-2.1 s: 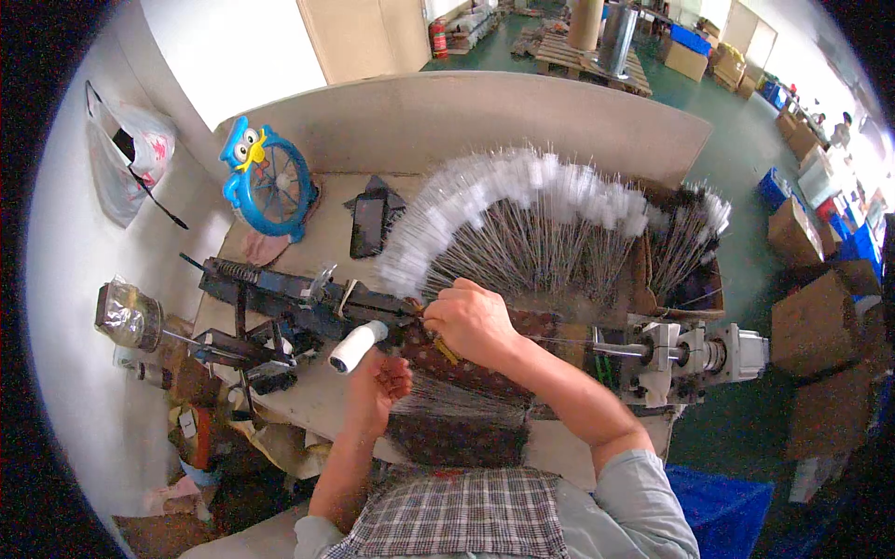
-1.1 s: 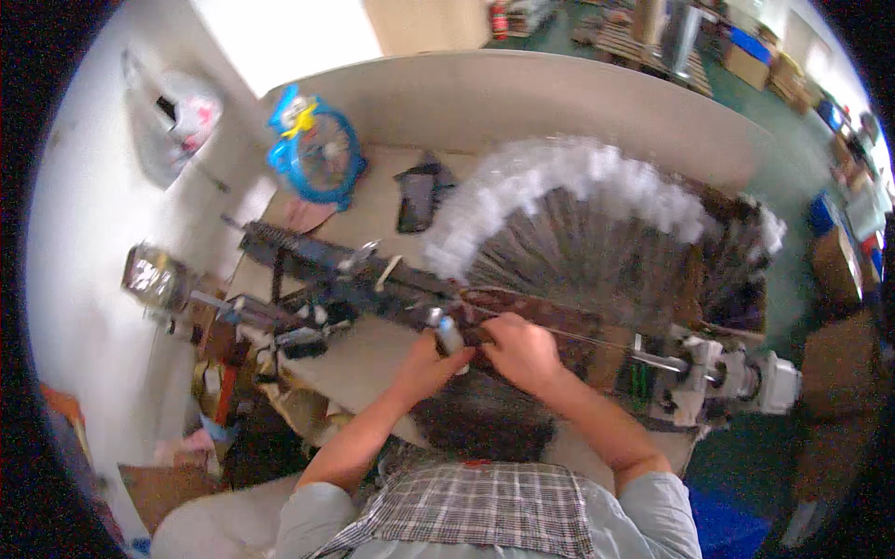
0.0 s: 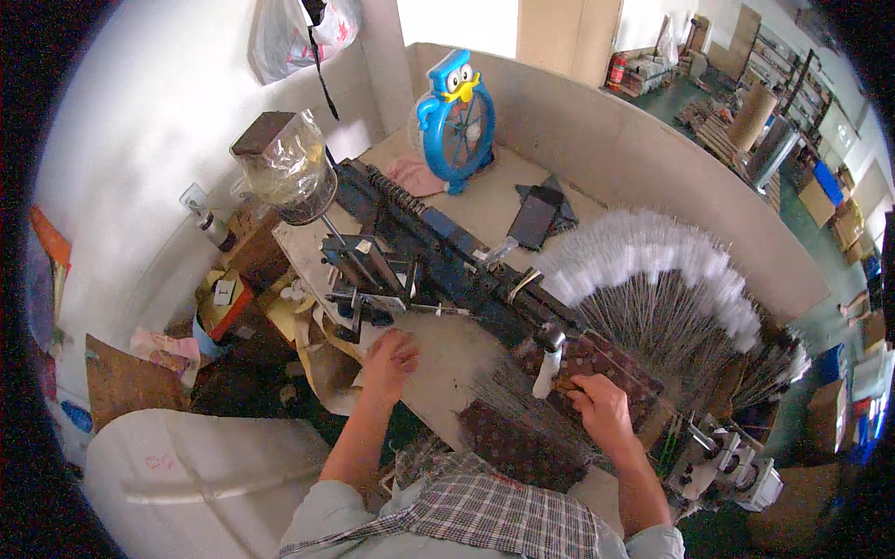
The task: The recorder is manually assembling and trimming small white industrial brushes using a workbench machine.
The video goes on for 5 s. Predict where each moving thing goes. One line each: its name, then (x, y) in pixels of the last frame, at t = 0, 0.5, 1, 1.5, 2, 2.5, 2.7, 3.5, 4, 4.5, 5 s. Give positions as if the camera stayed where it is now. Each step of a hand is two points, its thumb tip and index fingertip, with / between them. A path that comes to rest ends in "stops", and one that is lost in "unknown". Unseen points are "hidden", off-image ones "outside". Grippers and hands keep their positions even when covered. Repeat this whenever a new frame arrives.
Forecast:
small yellow hand tool: (565, 386) (590, 396) (631, 370) (628, 388) (601, 350) (595, 354) (603, 351) hidden hidden hidden hidden
white bristle tuft: hidden (445, 310) (598, 362) (612, 354) (598, 341) (597, 344) stops
left hand: (386, 330)/(390, 331) (433, 308)/(442, 316) (591, 370)/(595, 377) (601, 368)/(605, 371) (578, 348)/(584, 360) (562, 331)/(587, 346) (551, 328)/(576, 338) (582, 348)/(586, 348) (576, 352)/(583, 351) (576, 350)/(583, 348) (576, 344)/(580, 350)
right hand: (572, 397)/(575, 381) (598, 404)/(598, 388) (637, 384)/(642, 369) (638, 397)/(642, 384) (604, 349)/(603, 345) (606, 348)/(605, 341) (594, 349)/(604, 334) (603, 371)/(606, 354) (594, 370)/(602, 346) (597, 370)/(606, 350) (589, 363)/(602, 337)

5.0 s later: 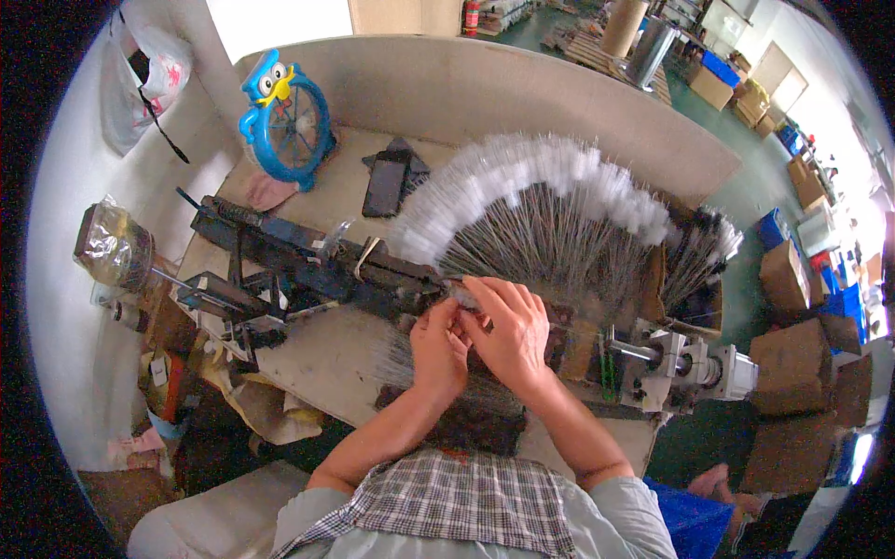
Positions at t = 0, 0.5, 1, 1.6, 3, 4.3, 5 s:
white bristle tuft: (463, 296) (459, 295) (459, 295) (489, 299) stops
left hand: (451, 299)/(457, 303) (459, 302)/(460, 296) (460, 304)/(464, 297) (417, 297)/(463, 290) (316, 350)/(309, 348) (313, 332)/(308, 336) (304, 326)/(302, 332)
right hand: (472, 314)/(473, 283) (483, 315)/(480, 293) (482, 317)/(481, 294) (512, 327)/(510, 317) (478, 401)/(476, 392) (487, 401)/(487, 392) (487, 401)/(485, 392)

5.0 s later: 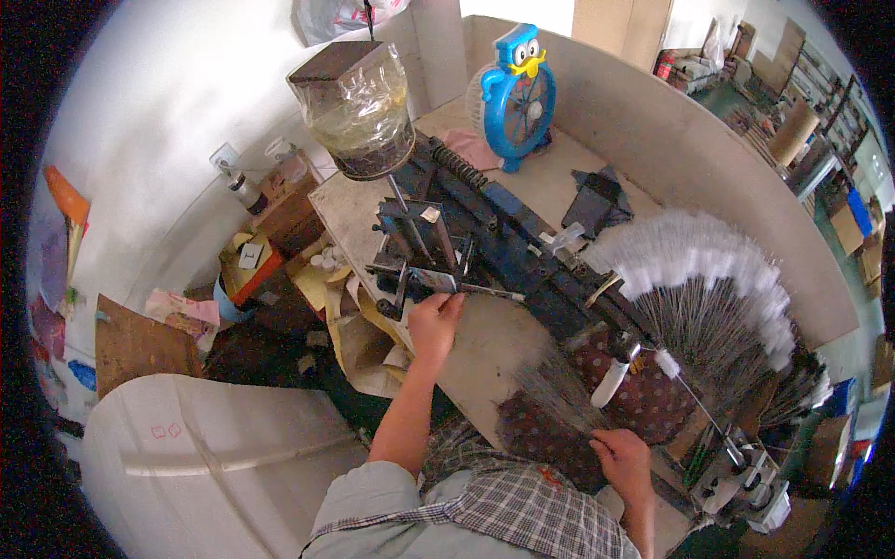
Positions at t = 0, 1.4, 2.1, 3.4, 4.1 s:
thin metal brush wire: (695, 398) (695, 398) (695, 398) (695, 379) hidden
left hand: (460, 298)/(452, 302) (395, 300)/(397, 304) (492, 353)/(492, 342) (702, 429)/(713, 422) (672, 381)/(690, 376)
right hand: (595, 445)/(598, 436) (628, 455)/(631, 449) (630, 452)/(633, 449) (629, 466)/(628, 453) (662, 448)/(666, 444)

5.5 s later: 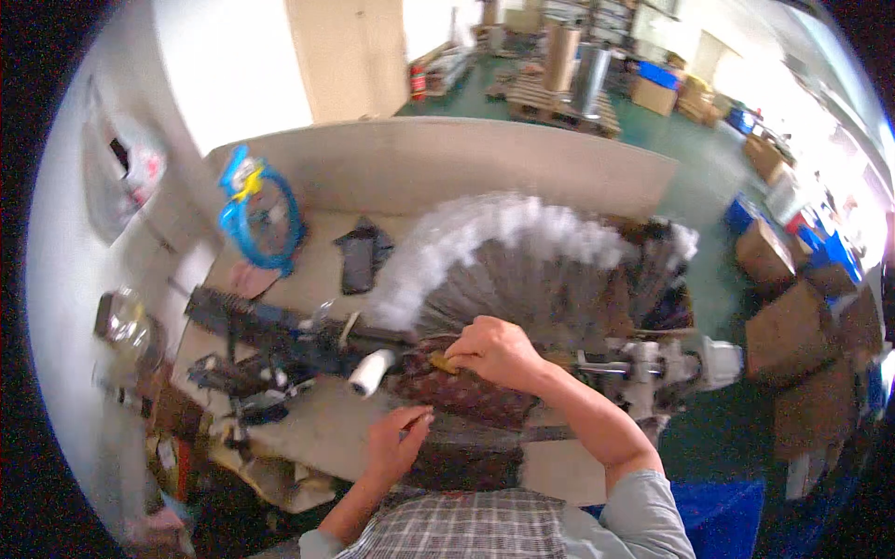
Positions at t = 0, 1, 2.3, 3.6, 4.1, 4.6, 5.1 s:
white machine lever handle: (371, 372) (420, 396) (399, 391) hidden hidden hidden hidden
left hand: (426, 422)/(426, 413) (416, 384)/(412, 377) (279, 389)/(290, 404) (423, 368)/(423, 370) (427, 366)/(436, 373) (402, 359)/(426, 354) (432, 364)/(431, 362)
right hand: (450, 369)/(448, 361) (436, 368)/(440, 363) (440, 395)/(435, 385) (483, 364)/(475, 357) (447, 355)/(448, 347) (431, 372)/(432, 347) (452, 371)/(443, 354)

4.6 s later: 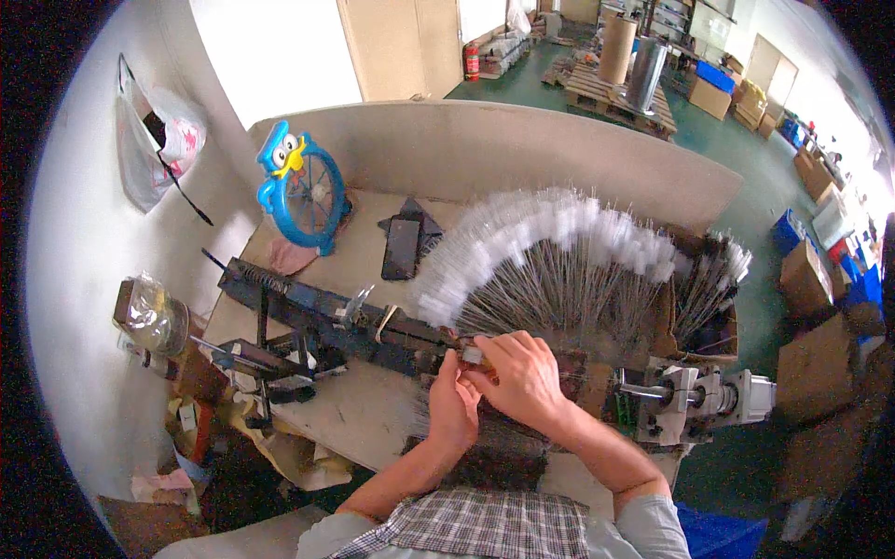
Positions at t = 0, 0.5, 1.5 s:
left hand: (448, 352)/(473, 350) (478, 362)/(477, 359) (473, 359)/(477, 358)
right hand: (477, 371)/(481, 345) (498, 372)/(492, 355) (497, 371)/(495, 347)

